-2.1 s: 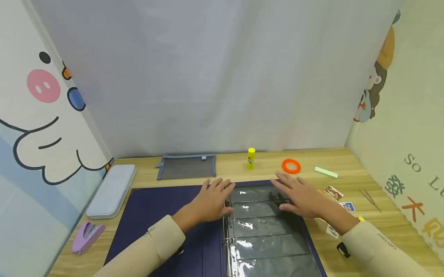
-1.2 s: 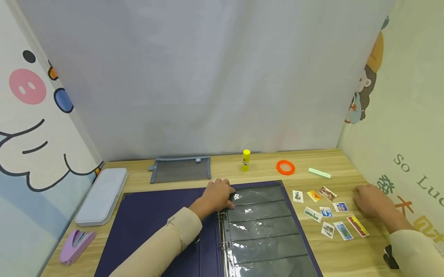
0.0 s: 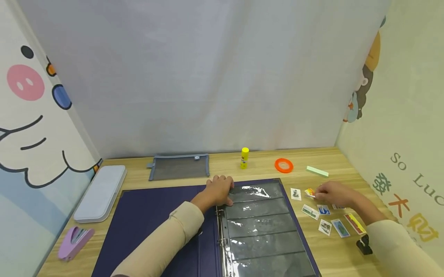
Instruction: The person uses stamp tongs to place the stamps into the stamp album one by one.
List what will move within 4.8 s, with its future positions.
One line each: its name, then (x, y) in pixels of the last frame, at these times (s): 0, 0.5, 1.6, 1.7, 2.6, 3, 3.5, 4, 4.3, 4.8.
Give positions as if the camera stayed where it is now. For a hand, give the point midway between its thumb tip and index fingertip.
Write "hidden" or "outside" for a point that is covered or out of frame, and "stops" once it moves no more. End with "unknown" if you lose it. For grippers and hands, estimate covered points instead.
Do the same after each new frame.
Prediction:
metal stamp tongs: (314, 196) (305, 196) (253, 177) (251, 180) (254, 176) (301, 180) (323, 191) (318, 192) (321, 194) (314, 193)
small white stamp with gray-green picture: (296, 194) (292, 192) (245, 182) (244, 188) (239, 197) stops
orange-yellow stamp: (310, 192) (310, 192) (310, 192) (310, 192) (310, 192) (310, 192) (310, 192) (306, 195) (306, 195) (301, 195)
right hand: (308, 194) (300, 193) (252, 172) (249, 176) (253, 174) (294, 177) (317, 189) (313, 190) (315, 190) (307, 190)

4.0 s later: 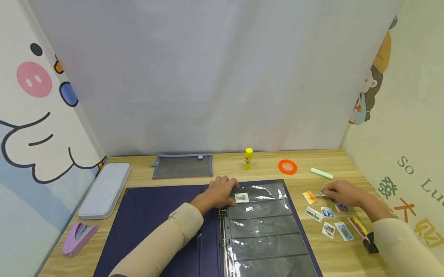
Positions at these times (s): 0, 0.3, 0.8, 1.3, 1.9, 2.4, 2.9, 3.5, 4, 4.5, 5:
metal stamp tongs: (323, 195) (325, 196) (318, 195) (312, 182) (277, 172) (269, 179) (265, 186) (292, 183) (319, 204) (325, 208) (322, 205)
orange-yellow stamp: (309, 197) (309, 197) (305, 197) (299, 184) (266, 177) (264, 189) (262, 196) stops
left hand: (234, 192) (235, 192) (234, 192) (234, 192) (234, 192) (234, 193) (234, 192) (234, 195) (237, 208) stops
right hand: (317, 192) (319, 193) (311, 192) (307, 180) (274, 169) (265, 175) (262, 180) (287, 179) (312, 200) (319, 204) (315, 200)

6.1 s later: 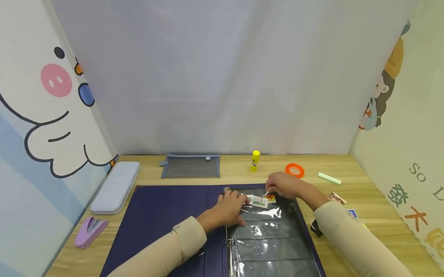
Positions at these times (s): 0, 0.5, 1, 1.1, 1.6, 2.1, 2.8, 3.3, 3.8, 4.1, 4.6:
metal stamp tongs: (266, 194) (260, 205) (287, 192) (297, 194) (342, 207) (336, 203) (282, 189) (279, 203) (285, 198) (304, 189) (348, 195)
long white and green stamp: (258, 202) (256, 214) stops
small blue and white stamp: (332, 216) (332, 216) (332, 216) (332, 216) (332, 216) (326, 207) (276, 196) (276, 211) stops
left hand: (243, 210) (243, 210) (244, 210) (244, 210) (244, 210) (244, 210) (244, 210) (244, 210) (244, 210) (245, 210) (245, 226)
right hand: (262, 189) (256, 199) (282, 188) (293, 189) (334, 202) (329, 199) (279, 185) (275, 196) (282, 192) (299, 185) (341, 192)

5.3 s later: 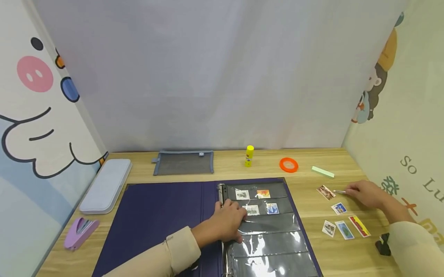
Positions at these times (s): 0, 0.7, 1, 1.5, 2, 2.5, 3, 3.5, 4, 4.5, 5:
metal stamp tongs: (341, 192) (332, 187) (319, 184) (284, 188) (263, 200) (256, 213) (256, 213) (304, 199) (340, 217) (326, 208) (285, 194)
brown picture stamp: (326, 192) (320, 191) (307, 189) (275, 196) (256, 211) (251, 226) stops
white stamp with dark gray picture: (329, 229) (329, 229) (329, 229) (329, 229) (329, 229) (329, 229) (329, 229) (329, 229) (329, 229) (316, 217) (278, 204)
right hand: (334, 189) (327, 186) (314, 182) (282, 184) (261, 194) (254, 205) (254, 204) (298, 194) (332, 211) (320, 201) (282, 190)

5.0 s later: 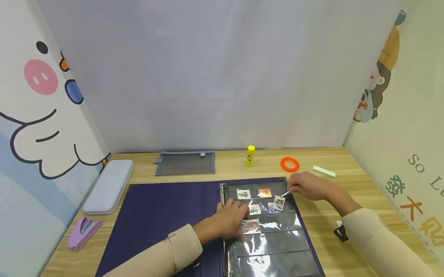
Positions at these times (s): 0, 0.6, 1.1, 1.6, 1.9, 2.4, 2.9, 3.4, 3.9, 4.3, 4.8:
metal stamp tongs: (286, 193) (278, 211) (306, 199) (350, 214) (362, 224) (357, 221) (314, 203) (273, 212) (261, 228) (263, 233) (311, 200)
white stamp with dark gray picture: (279, 203) (274, 224) stops
light blue-green landscape stamp: (347, 229) (347, 229) (347, 229) (347, 229) (347, 229) (345, 226) (306, 210) (269, 222) (260, 243) (261, 247) (260, 247)
left hand: (242, 224) (242, 225) (244, 223) (243, 239) (243, 243) stops
right hand: (283, 189) (274, 204) (301, 194) (342, 210) (356, 219) (347, 216) (310, 199) (271, 204) (258, 222) (261, 223) (307, 196)

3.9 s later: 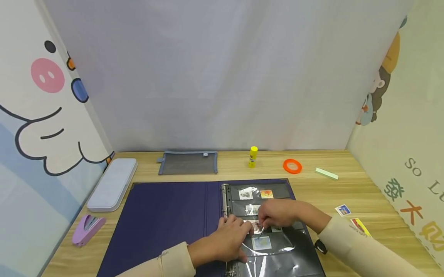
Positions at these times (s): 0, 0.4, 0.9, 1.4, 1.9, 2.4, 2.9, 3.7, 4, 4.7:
metal stamp tongs: (263, 229) (265, 233) (312, 201) (358, 207) (352, 205) (313, 203) (289, 222) (288, 225) (310, 210) (374, 224)
dark blue stamp with white border: (343, 210) (343, 210) (343, 210) (343, 210) (341, 206) (303, 210) (285, 234) (284, 244) stops
left hand: (246, 242) (246, 243) (247, 242) (247, 242) (247, 242) (247, 242) (247, 242) (247, 242) (248, 241) (249, 259)
right hand: (259, 222) (263, 223) (308, 198) (350, 204) (344, 202) (308, 199) (285, 213) (284, 216) (306, 205) (368, 220)

